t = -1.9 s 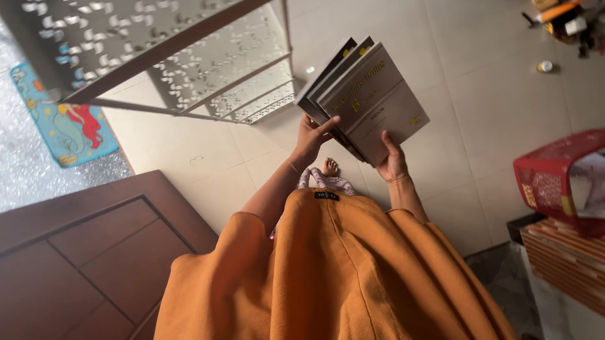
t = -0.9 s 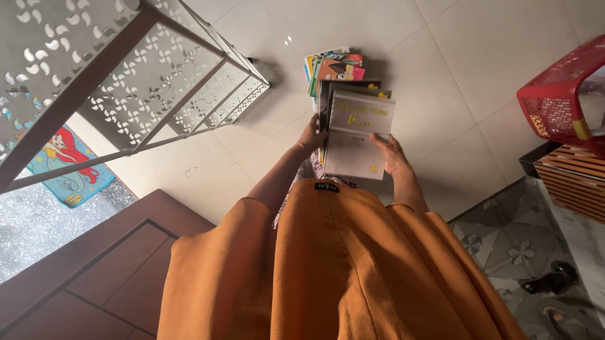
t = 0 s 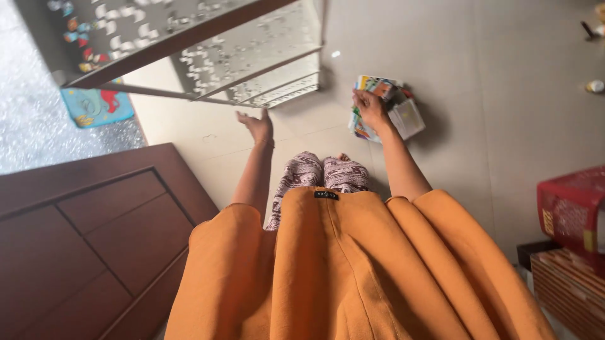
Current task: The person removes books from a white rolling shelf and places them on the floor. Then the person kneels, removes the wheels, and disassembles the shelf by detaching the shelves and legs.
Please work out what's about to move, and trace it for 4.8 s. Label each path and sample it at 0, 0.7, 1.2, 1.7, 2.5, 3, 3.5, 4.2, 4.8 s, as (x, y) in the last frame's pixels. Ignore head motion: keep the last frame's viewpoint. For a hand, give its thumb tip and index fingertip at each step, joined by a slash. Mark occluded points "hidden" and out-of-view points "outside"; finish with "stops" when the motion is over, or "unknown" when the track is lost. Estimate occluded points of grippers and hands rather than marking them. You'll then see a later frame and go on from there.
white tiered shelf rack: (222, 52) (260, 4) outside outside outside outside (274, 16) (271, 21) (263, 6)
white perforated tray: (291, 93) (294, 81) (283, 59) (293, 61) (316, 116) (311, 114) (306, 98) (298, 74) (291, 75)
black caster wheel: hidden hidden hidden hidden (258, 122) (254, 121) (249, 107) (242, 88) (242, 88)
white shelf pole: hidden hidden hidden hidden (245, 81) (237, 70) (233, 58) (226, 41) (226, 41)
white shelf pole: hidden hidden hidden hidden (334, 45) (320, 35) (318, 25) (315, 10) (315, 10)
white shelf pole: hidden hidden hidden hidden (253, 75) (247, 72) (245, 61) (241, 45) (241, 45)
white shelf pole: hidden hidden hidden hidden (328, 48) (317, 45) (314, 34) (310, 16) (310, 16)
left hand: (265, 103)/(231, 105) (206, 74)/(191, 56) (213, 50)/(208, 45) (209, 12)/(209, 14) (231, 10)/(230, 15) (254, 92)/(250, 89) (255, 87)/(252, 90) (309, 64)/(302, 40) (314, 57)/(308, 46)
right hand: (350, 96)/(349, 90) (330, 44)/(336, 39) (315, 5)/(318, 4) outside outside (321, 52)/(326, 41) (334, 46)/(332, 51) (332, 51)/(339, 54) (330, 54)/(336, 55)

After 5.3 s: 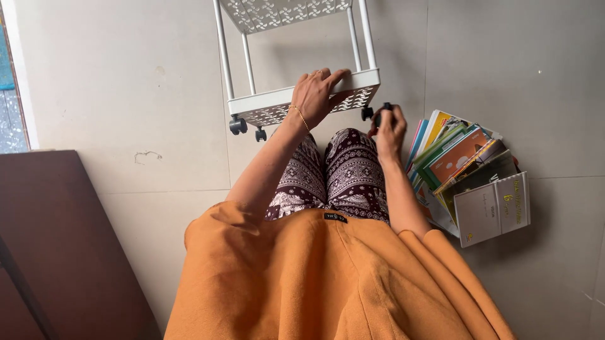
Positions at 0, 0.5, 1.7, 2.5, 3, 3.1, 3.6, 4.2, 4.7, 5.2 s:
white tiered shelf rack: (293, 24) (288, 31) (295, 25) (307, 21) (305, 20) (304, 20) (308, 17) (303, 18) (292, 21) (285, 14)
white perforated tray: (302, 100) (302, 98) (304, 107) (331, 100) (333, 101) (333, 99) (336, 88) (340, 81) (311, 88) (297, 107)
black caster wheel: (385, 113) (380, 111) (355, 122) (304, 130) (294, 137) (292, 144) (286, 149) (280, 146) (336, 144) (389, 124)
black caster wheel: (367, 113) (368, 111) hidden (292, 130) (281, 135) (279, 142) (275, 148) (268, 146) (327, 143) (381, 121)
black caster wheel: (237, 126) (232, 131) (233, 115) (276, 114) (274, 118) (273, 125) (272, 136) (269, 134) (324, 131) (382, 112)
black caster wheel: (261, 135) (260, 142) (234, 144) (255, 137) (256, 137) (256, 136) (262, 130) (264, 133) hidden hidden
white shelf pole: (224, 52) (217, 59) (225, 50) (268, 38) (269, 39) (265, 38) (272, 25) (260, 23) (237, 28) (216, 42)
white shelf pole: (367, 34) (365, 33) (371, 36) (385, 39) (382, 40) (383, 37) (394, 27) (400, 19) (382, 33) (365, 44)
white shelf pole: (249, 64) (248, 70) hidden (242, 53) (242, 55) (240, 53) (241, 43) hidden hidden (224, 49)
white shelf pole: (354, 41) (353, 36) (339, 56) (338, 55) (335, 56) (337, 54) (339, 42) (342, 35) (335, 42) (332, 58)
left hand: (349, 93)/(346, 71) (349, 83)/(342, 61) (304, 82)/(306, 46) (275, 61)/(284, 72) (277, 64)/(286, 75) (271, 59)/(281, 67) (277, 38)/(289, 45) (262, 32)/(274, 47) (237, 40)/(247, 50) (225, 78)/(224, 81)
right hand: (384, 111)/(376, 114) (363, 108)/(371, 114) (346, 122)/(350, 83) (297, 101)/(281, 108) (274, 104)/(270, 116) (273, 110)/(270, 122) (268, 119)/(267, 132) (261, 125)/(264, 133) (327, 124)/(323, 124) (385, 104)/(380, 110)

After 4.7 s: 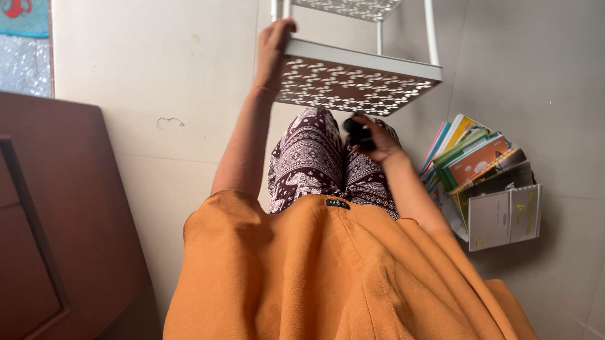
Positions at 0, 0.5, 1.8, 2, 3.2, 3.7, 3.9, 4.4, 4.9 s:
white tiered shelf rack: (345, 9) (338, 2) (339, 9) (325, 11) (303, 8) (320, 11) (329, 16) (340, 13) (360, 10)
white perforated tray: (352, 79) (333, 97) (329, 101) (308, 103) (284, 105) (300, 104) (321, 106) (338, 95) (374, 103)
black caster wheel: (363, 140) (411, 130) (436, 82) stops
black caster wheel: (355, 138) (404, 126) (414, 92) stops
black caster wheel: (354, 126) (406, 117) (399, 67) stops
white shelf pole: (286, 9) (265, 20) (268, 18) (250, 30) (227, 33) (242, 32) (255, 33) (265, 24) (308, 33)
white shelf pole: (431, 33) (412, 42) (405, 46) (391, 47) (357, 41) (381, 43) (393, 45) (405, 38) (422, 48)
white shelf pole: hidden (271, 27) (283, 45) (273, 53) (263, 56) (272, 57) (274, 55) (280, 51) (292, 43)
white shelf pole: (380, 38) (376, 52) (386, 59) (377, 61) (365, 61) (376, 62) (379, 63) (376, 55) (378, 62)
left hand: (288, 21)/(294, 32) (268, 57)/(266, 61) (282, 68)/(270, 43) (376, 60)/(366, 53) (360, 35)/(361, 46) (362, 56)/(359, 56) (304, 48)/(298, 33) (263, 56)/(272, 62) (310, 60)/(318, 72)
right hand: (357, 119)/(351, 119) (411, 109)/(404, 115) (414, 92)/(394, 97) (395, 95)/(390, 91) (371, 105)/(356, 112) (369, 115)/(362, 109) (377, 117)/(369, 112) (420, 94)/(406, 87) (322, 81)/(324, 84)

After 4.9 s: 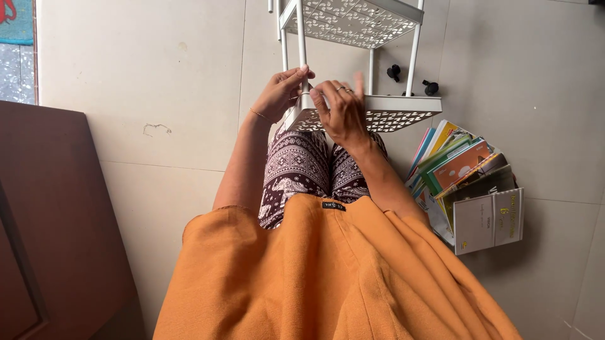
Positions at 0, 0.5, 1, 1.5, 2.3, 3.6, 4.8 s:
white tiered shelf rack: (352, 21) (351, 23) (353, 22) (331, 19) (366, 19) (363, 23) (352, 18)
white perforated tray: (367, 111) (366, 116) (365, 113) (346, 96) (373, 102) (373, 104) (388, 117)
white shelf pole: (302, 42) (299, 45) (271, 65) (276, 35) (333, 36) (331, 35) (298, 29)
white shelf pole: (414, 59) (411, 62) (410, 63) hidden hidden hidden (373, 69)
white shelf pole: (285, 52) (286, 68) (289, 60) (287, 35) (339, 36) (337, 35) (306, 29)
white shelf pole: (371, 72) (367, 74) (360, 69) hidden hidden hidden (318, 64)
left hand: (303, 69)/(312, 80) (295, 60)/(303, 69) (291, 90)/(290, 91) (290, 57)/(294, 46) (343, 55)/(344, 45) (336, 41)/(344, 50) (306, 23)/(311, 40)
right hand: (315, 91)/(318, 93) (320, 100)/(328, 116) (343, 94)/(348, 111) (403, 65)/(398, 76) (344, 83)/(353, 96) (343, 86)/(351, 100) (376, 113)/(385, 127)

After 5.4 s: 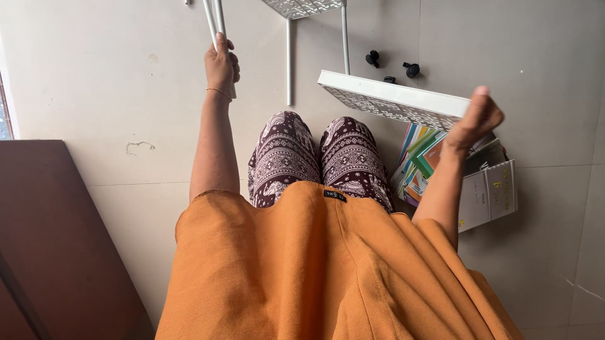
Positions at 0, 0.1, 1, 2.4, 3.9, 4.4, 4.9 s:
white tiered shelf rack: (302, 8) (304, 9) outside outside outside stops
white perforated tray: (397, 100) (399, 108) (398, 44) (387, 29) (367, 34) (373, 45) (388, 43)
black caster wheel: (389, 80) (389, 80) (389, 80) (389, 80) (374, 102) (403, 78) (392, 61)
white shelf pole: (212, 28) (210, 28) (182, 11) outside (364, 38) (376, 63) (376, 63)
white shelf pole: (345, 42) (344, 47) (344, 47) (343, 28) stops
white shelf pole: (220, 26) (218, 26) (193, 14) (181, 14) (171, 36) stops
left hand: (218, 32)/(230, 50) (215, 32)/(228, 50) (196, 41)/(197, 47) (184, 47)/(170, 38) (341, 80)/(341, 66) (338, 105)/(333, 88) (350, 74)/(358, 61)
right hand: (480, 92)/(467, 111) (498, 97)/(481, 111) (381, 95)/(379, 94) (404, 83)/(407, 77) (361, 118)/(361, 105) (389, 90)/(399, 76) (388, 71)/(397, 54)

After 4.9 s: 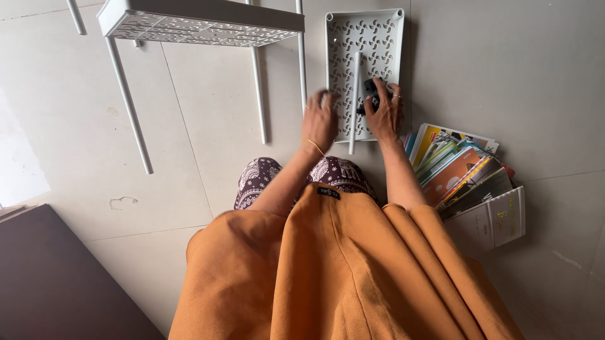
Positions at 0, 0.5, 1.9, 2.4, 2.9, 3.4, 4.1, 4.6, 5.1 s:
white tiered shelf rack: (203, 23) (211, 27) (241, 72) (249, 71) (251, 65) (252, 56) (252, 61) (257, 79) (254, 88)
white shelf pole: (302, 76) (305, 90) (329, 136) (343, 146) (353, 93) (351, 92) (350, 77) (343, 108) (343, 108)
white shelf pole: (130, 106) (139, 101) (187, 139) (194, 137) (199, 133) (199, 126) (201, 131) (290, 179) (305, 160)
white shelf pole: (259, 94) (263, 95) (333, 88) (352, 115) (336, 100) (344, 95) (344, 95) hidden hidden
left hand: (330, 110)/(336, 95) (234, 23)/(235, 8) (260, 70)/(242, 43) (265, 70)/(247, 41) (269, 73)/(249, 42) (270, 69)/(250, 38) (271, 70)/(251, 41) (293, 43)/(264, 35) (285, 49)/(259, 41)
right hand: (372, 100)/(379, 81) (311, 101)/(306, 101) (324, 105)/(320, 108) (345, 114)/(329, 119) (351, 89)/(354, 84) (345, 83)/(349, 80) (349, 88)/(352, 85) (277, 133)/(271, 137) (282, 134)/(276, 143)

